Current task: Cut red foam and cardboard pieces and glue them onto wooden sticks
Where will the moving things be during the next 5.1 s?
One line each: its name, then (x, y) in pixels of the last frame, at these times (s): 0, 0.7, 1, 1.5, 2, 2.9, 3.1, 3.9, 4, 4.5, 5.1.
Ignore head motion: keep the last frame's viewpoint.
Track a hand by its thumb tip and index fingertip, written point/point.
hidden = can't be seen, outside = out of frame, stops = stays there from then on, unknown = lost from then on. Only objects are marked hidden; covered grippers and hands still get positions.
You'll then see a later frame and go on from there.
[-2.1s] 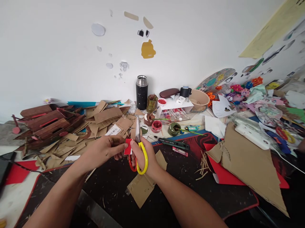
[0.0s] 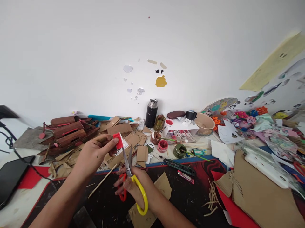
scissors with yellow and red handles: (131, 179) (135, 174) (135, 173) (135, 173) (135, 173) (136, 173) (136, 173) (134, 174) (133, 174) (133, 175) (137, 171)
small red foam piece: (118, 141) (127, 148) (127, 148) (127, 147) (128, 148) (129, 148) (129, 148) (128, 148) (128, 148) (127, 148) (132, 154)
left hand: (122, 138)/(115, 148) (131, 145)/(123, 154) (131, 146)/(123, 155) (130, 145)/(122, 155) (131, 146)/(123, 156) (131, 147)/(126, 155) (131, 147)/(125, 155) (131, 146)/(125, 155) (131, 146)/(125, 155) (131, 146)/(124, 156) (136, 153)/(128, 160)
right hand: (123, 177)/(117, 173) (125, 171)/(124, 176) (125, 171)/(125, 176) (126, 170)/(126, 176) (126, 169)/(127, 177) (126, 168)/(130, 177) (127, 167)/(130, 177) (122, 173)/(126, 177) (120, 175)/(125, 177) (114, 187)/(124, 178) (125, 169)/(125, 172)

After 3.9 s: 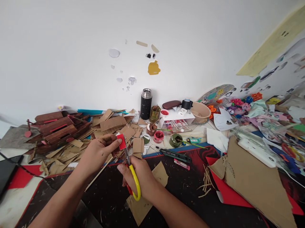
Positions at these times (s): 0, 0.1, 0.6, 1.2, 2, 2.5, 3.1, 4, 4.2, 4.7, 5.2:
scissors with yellow and red handles: (130, 166) (129, 166) (128, 167) (132, 163) (133, 162) (134, 161) (143, 153) (143, 151) (143, 151) (133, 162) (134, 161)
small red foam piece: (121, 141) (121, 142) (120, 141) (125, 147) (126, 147) (124, 146) (132, 160) (134, 158) (130, 155) (122, 146) (113, 139)
left hand: (124, 139)/(119, 149) (124, 139)/(119, 149) (124, 139)/(117, 149) (130, 145)/(121, 153) (132, 147)/(122, 152) (131, 146)/(120, 153) (138, 160)/(128, 163) (139, 169)/(132, 170) (132, 161)/(126, 164) (121, 149)/(119, 150) (113, 142)/(110, 148)
right hand: (117, 166)/(121, 169) (115, 168)/(121, 169) (108, 180)/(119, 170) (119, 162)/(120, 164) (124, 158)/(124, 167) (123, 158)/(124, 165) (133, 148)/(134, 152) (133, 148)/(134, 151) (133, 148)/(133, 152) (120, 163)/(125, 164) (123, 161)/(126, 164)

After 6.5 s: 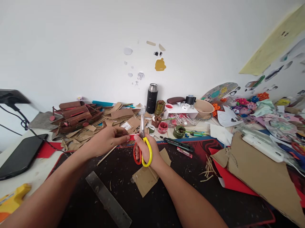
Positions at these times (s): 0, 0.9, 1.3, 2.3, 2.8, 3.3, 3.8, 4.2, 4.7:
scissors with yellow and red handles: (142, 139) (143, 139) (145, 138) (145, 138) (146, 138) (146, 138) (144, 139) (143, 140) (136, 145)
small red foam piece: (132, 137) (132, 138) (132, 136) (133, 137) (132, 136) (132, 137) (130, 138) (132, 138) (124, 124)
left hand: (134, 137)/(127, 143) (133, 139)/(127, 146) (133, 139)/(125, 146) (136, 139)/(128, 146) (134, 136)/(128, 144) (134, 140)/(125, 145) (133, 137)/(129, 143) (136, 144)/(131, 147) (126, 125)/(121, 134)
right hand: (133, 133)/(136, 140) (134, 134)/(137, 141) (135, 133)/(137, 139) (136, 133)/(138, 140) (136, 132)/(138, 138) (136, 133)/(139, 139) (135, 134)/(136, 140) (133, 135)/(134, 141) (127, 142)/(125, 146)

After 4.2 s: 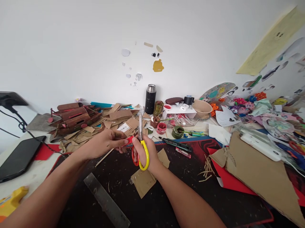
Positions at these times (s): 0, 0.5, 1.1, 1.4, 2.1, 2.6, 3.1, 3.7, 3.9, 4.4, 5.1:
scissors with yellow and red handles: (141, 141) (134, 146) (138, 143) (141, 141) (140, 143) (141, 142) (141, 141) (142, 140) (142, 140) (143, 140) (134, 148)
small red foam piece: (130, 139) (122, 125) (123, 129) (130, 140) (125, 145) (128, 138) (134, 133) (128, 139) (129, 140) (128, 139) (119, 122)
left hand: (134, 145)/(129, 148) (124, 126)/(119, 135) (126, 132)/(120, 139) (134, 143)/(129, 149) (131, 143)/(126, 146) (131, 137)/(127, 141) (136, 132)/(132, 138) (131, 142)/(127, 145) (129, 138)/(128, 142) (129, 141)/(124, 143) (122, 124)/(114, 130)
right hand: (131, 136)/(133, 142) (125, 143)/(124, 147) (128, 138)/(130, 143) (131, 136)/(132, 140) (128, 139)/(132, 141) (130, 137)/(131, 141) (129, 137)/(131, 141) (131, 137)/(134, 140) (130, 138)/(133, 140) (131, 137)/(134, 139) (122, 146)/(125, 150)

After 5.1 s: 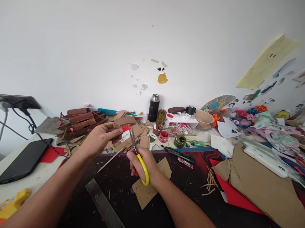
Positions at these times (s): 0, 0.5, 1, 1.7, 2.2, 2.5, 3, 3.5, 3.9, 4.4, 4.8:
small red foam piece: (125, 129) (123, 124) (129, 132) (131, 135) stops
left hand: (128, 131)/(120, 136) (125, 127)/(118, 131) (130, 134)/(123, 138) (133, 136)/(126, 141) (127, 128)/(124, 140) (123, 127)/(121, 141) (120, 125)/(119, 139) (119, 125)/(121, 138) (126, 134)/(119, 145) (133, 138)/(123, 146) (133, 136)/(124, 144)
right hand: (126, 152)/(128, 157) (125, 153)/(128, 158) (125, 154)/(128, 159) (124, 153)/(130, 159) (125, 153)/(129, 158) (126, 153)/(130, 158) (127, 152)/(129, 157) (126, 153)/(129, 158) (125, 154)/(130, 159) (125, 154)/(128, 158) (120, 160)/(126, 157)

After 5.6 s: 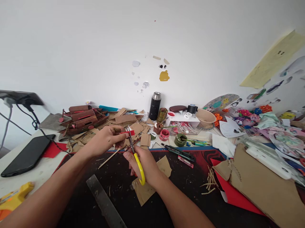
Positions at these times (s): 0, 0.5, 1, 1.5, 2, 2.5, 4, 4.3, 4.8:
scissors with yellow and red handles: (134, 154) (134, 154) (135, 153) (135, 153) (135, 153) (136, 152) (144, 144) stops
small red foam piece: (130, 133) (130, 133) (130, 133) (128, 134) (129, 134) (129, 134) (136, 141) stops
left hand: (134, 135)/(124, 141) (133, 135)/(123, 142) (134, 134)/(124, 143) (119, 122)/(118, 135) (132, 135)/(123, 141) (133, 134)/(124, 141) (140, 143)/(132, 149) (139, 141)/(133, 147) (140, 140)/(133, 148)
right hand: (121, 154)/(127, 158) (121, 153)/(128, 158) (123, 152)/(130, 158) (126, 150)/(129, 158) (124, 152)/(130, 157) (124, 151)/(131, 158) (134, 141)/(137, 145) (137, 139)/(140, 143) (136, 139)/(139, 143)

